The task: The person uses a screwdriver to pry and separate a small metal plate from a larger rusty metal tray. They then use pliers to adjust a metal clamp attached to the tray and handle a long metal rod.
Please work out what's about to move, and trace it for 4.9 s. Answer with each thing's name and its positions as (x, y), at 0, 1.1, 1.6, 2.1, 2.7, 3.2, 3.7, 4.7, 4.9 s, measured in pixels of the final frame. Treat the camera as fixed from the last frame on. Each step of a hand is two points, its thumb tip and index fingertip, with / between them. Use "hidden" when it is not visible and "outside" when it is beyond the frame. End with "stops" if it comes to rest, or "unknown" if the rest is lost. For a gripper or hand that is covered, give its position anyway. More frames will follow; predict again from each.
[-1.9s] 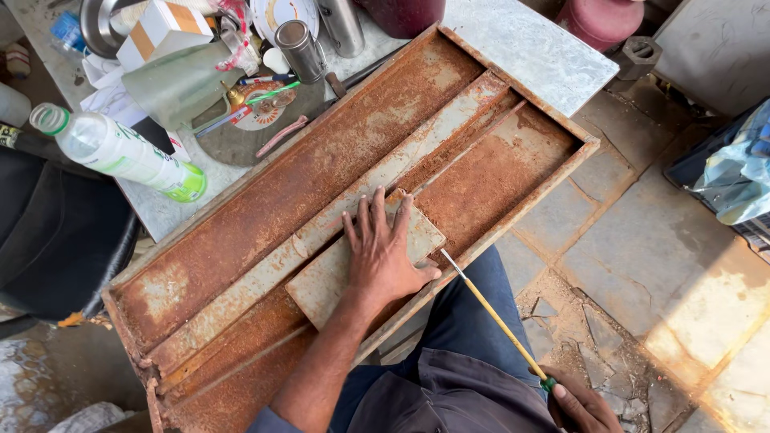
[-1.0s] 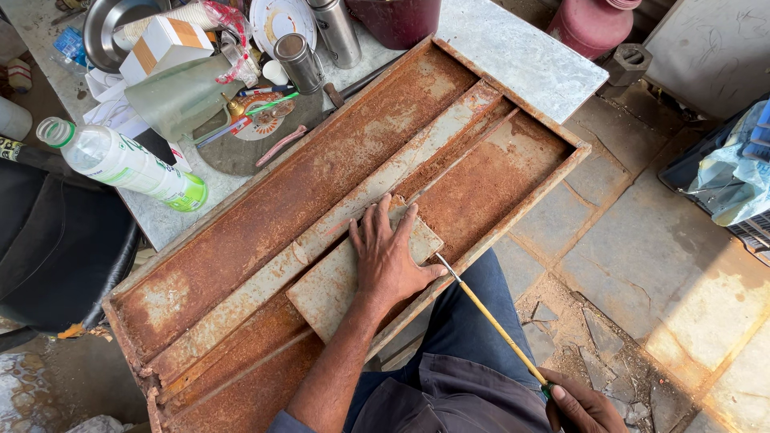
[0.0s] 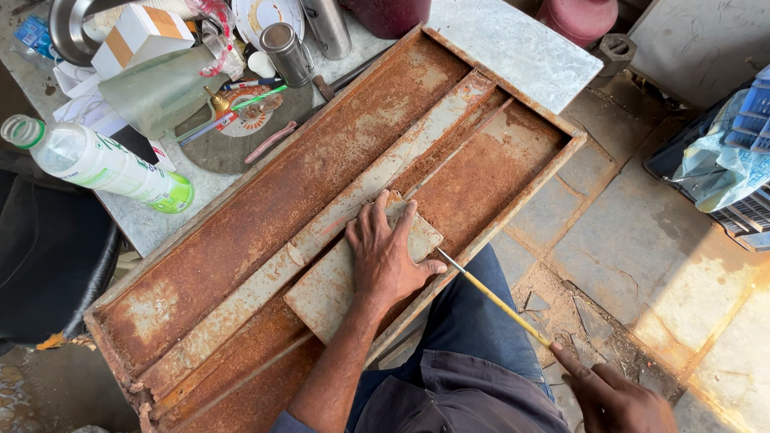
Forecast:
long yellow screwdriver with green handle: (515, 316) (513, 340) (512, 335) (514, 334) (528, 338) (522, 337) (534, 334) (534, 342) (537, 343)
large rusty metal tray: (334, 237) (328, 262) (333, 250) (328, 255) (324, 249) stops
left hand: (444, 269)/(410, 201) (423, 275)/(391, 209) (433, 263)/(401, 202) (435, 256)/(398, 198) (428, 254)/(392, 196) (425, 251)/(390, 192) (516, 343)/(509, 339) (523, 322)/(522, 322) (518, 322)/(524, 316)
right hand: (556, 380)/(548, 349) (567, 404)/(564, 388) (543, 396)/(549, 380) (548, 399)/(550, 385) (590, 383)/(560, 373) (569, 388)/(569, 359) (568, 394)/(577, 370) (583, 398)/(584, 366) (588, 385)/(571, 364)

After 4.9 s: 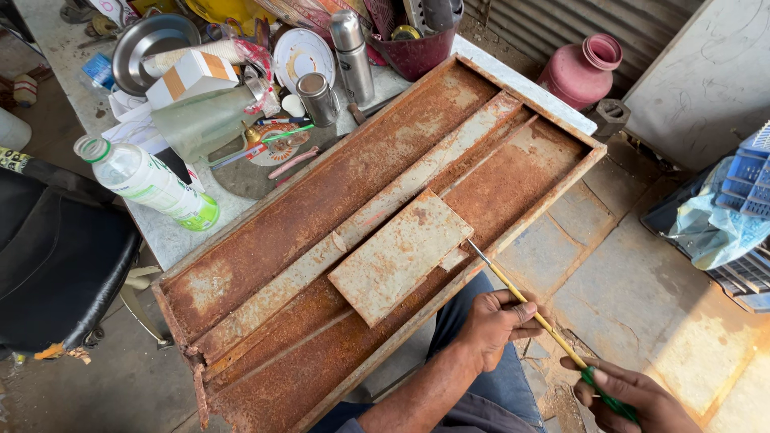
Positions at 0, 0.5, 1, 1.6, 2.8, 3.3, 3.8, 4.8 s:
long yellow screwdriver with green handle: (549, 328) (558, 332) (552, 337) (547, 328) (545, 324) (540, 300) (541, 295) (554, 327)
left hand: (532, 305)/(537, 301) (537, 309)/(542, 301) (534, 310)/(540, 298) (529, 305)/(534, 287) (528, 295)/(523, 292) (538, 288)/(538, 288) (537, 283)/(537, 282) (517, 288)/(521, 275)
right hand: (594, 368)/(578, 353) (606, 373)/(588, 357) (592, 372)/(570, 365) (586, 355)/(565, 359) (552, 320)/(541, 337) (553, 323)/(569, 314) (561, 322)/(578, 325) (521, 246)/(517, 242)

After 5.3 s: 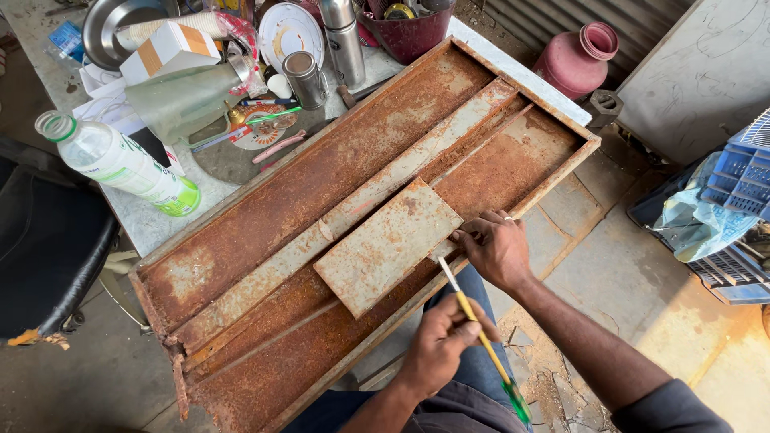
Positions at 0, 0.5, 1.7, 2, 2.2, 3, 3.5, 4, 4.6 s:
long yellow screwdriver with green handle: (485, 340) (403, 305) (461, 297) (516, 313) (514, 316) (515, 318) (516, 325) (526, 323) (535, 303)
left hand: (479, 324)/(485, 322) (380, 284)/(385, 276) (443, 272)/(443, 265) (446, 245)/(460, 207) (442, 246)/(457, 217) (446, 246)/(460, 228) (457, 252)/(462, 230) (455, 252)/(449, 203) (461, 249)/(450, 199)
right hand: (457, 236)/(464, 233) (457, 237)/(465, 235) (481, 336)/(470, 322) (531, 351)/(525, 343) (536, 364)/(527, 340) (540, 362)/(533, 332) (535, 369)/(533, 339) (554, 361)/(550, 341) (570, 348)/(566, 324)

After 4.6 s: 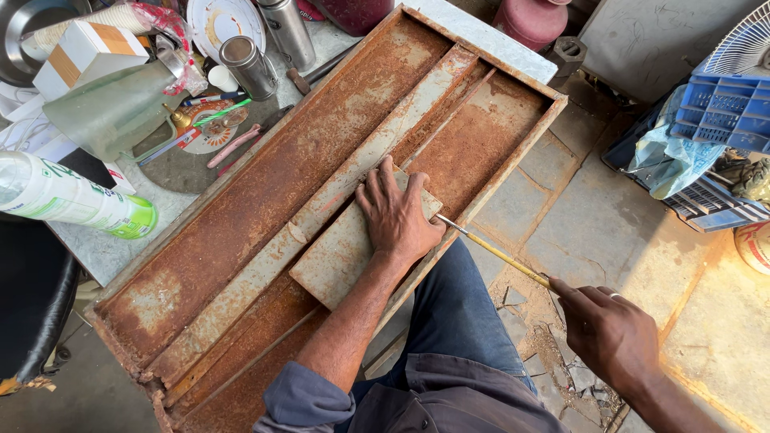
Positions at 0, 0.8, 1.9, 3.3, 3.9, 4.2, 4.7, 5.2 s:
long yellow screwdriver with green handle: (521, 267) (521, 285) (534, 281) (556, 291) (500, 300) (496, 298) (502, 297) (506, 287)
left hand: (440, 225)/(421, 176) (434, 219)/(418, 171) stops
right hand: (559, 306)/(553, 283) (540, 305)/(529, 279) (531, 277)/(507, 271) (555, 336)/(551, 341) (537, 344)/(525, 320) (539, 333)/(519, 322) (545, 330)/(525, 323) (560, 332)/(554, 312)

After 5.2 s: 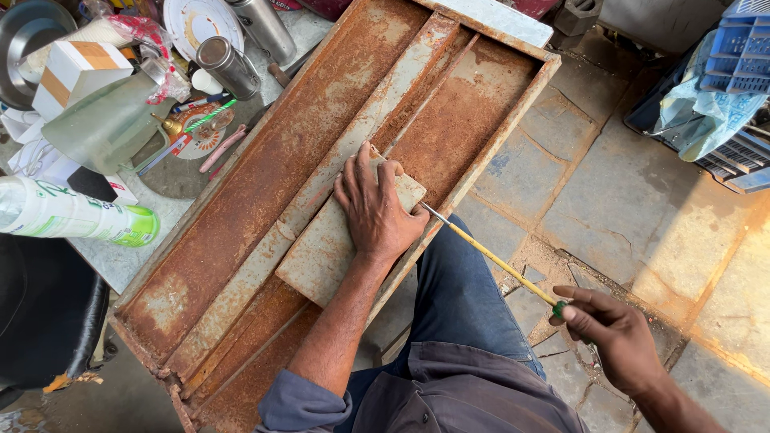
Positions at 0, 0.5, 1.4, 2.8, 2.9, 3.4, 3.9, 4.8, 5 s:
long yellow screwdriver with green handle: (508, 269) (514, 272) (510, 276) (508, 267) (506, 265) (520, 251) (471, 331) (461, 331) (460, 332)
large rusty metal tray: (322, 207) (322, 207) (322, 207) (322, 207) (322, 207) (328, 207) (336, 196) stops
left hand: (423, 203)/(394, 165) (420, 201)/(401, 168) (421, 199)/(394, 164) (347, 208)/(312, 182) (325, 232)/(298, 215) (312, 228)/(302, 236) (315, 216)/(310, 225) (338, 202)/(328, 211) (337, 203)/(328, 213)
right hand: (564, 312)/(558, 291) (556, 314)/(555, 294) (564, 311)/(545, 303) (563, 310)/(553, 293) (566, 307)/(556, 296) (570, 285)/(572, 271) (521, 360)/(514, 334) (513, 372)/(503, 358) (511, 375)/(503, 357)

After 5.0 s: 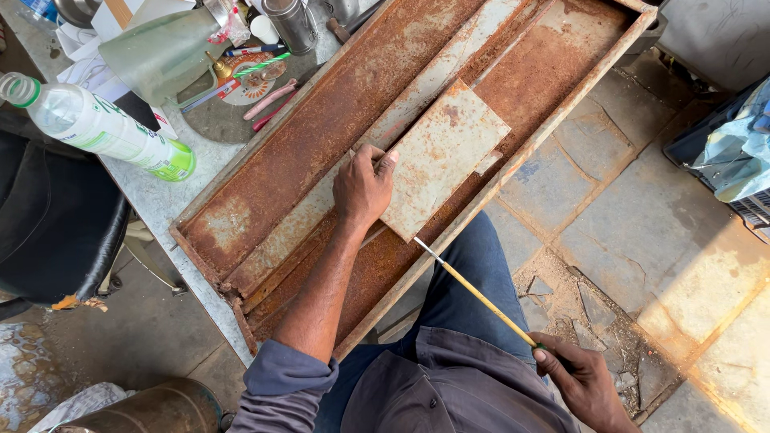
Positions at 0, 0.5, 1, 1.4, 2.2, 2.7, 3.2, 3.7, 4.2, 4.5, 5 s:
long yellow screwdriver with green handle: (490, 307) (494, 303) (497, 314) (490, 316) (493, 310) (500, 302) (526, 290) (517, 304) (510, 311) (510, 299) (502, 304)
left hand: (396, 154)/(382, 164) (395, 155)/(383, 162) (392, 152)/(380, 161) (393, 154)/(385, 148) (393, 154)/(384, 149) (400, 154)/(394, 141) (407, 149)/(402, 137) (406, 151)/(401, 139) stops
right hand: (538, 355)/(529, 338) (541, 347)/(532, 344) (557, 347)/(529, 341) (535, 361)/(511, 337) (530, 363)/(516, 325) (547, 360)/(550, 371) (585, 347)/(586, 307) (567, 352)/(567, 350) (570, 344)/(547, 353) (550, 356)/(550, 333) (556, 356)/(552, 330)

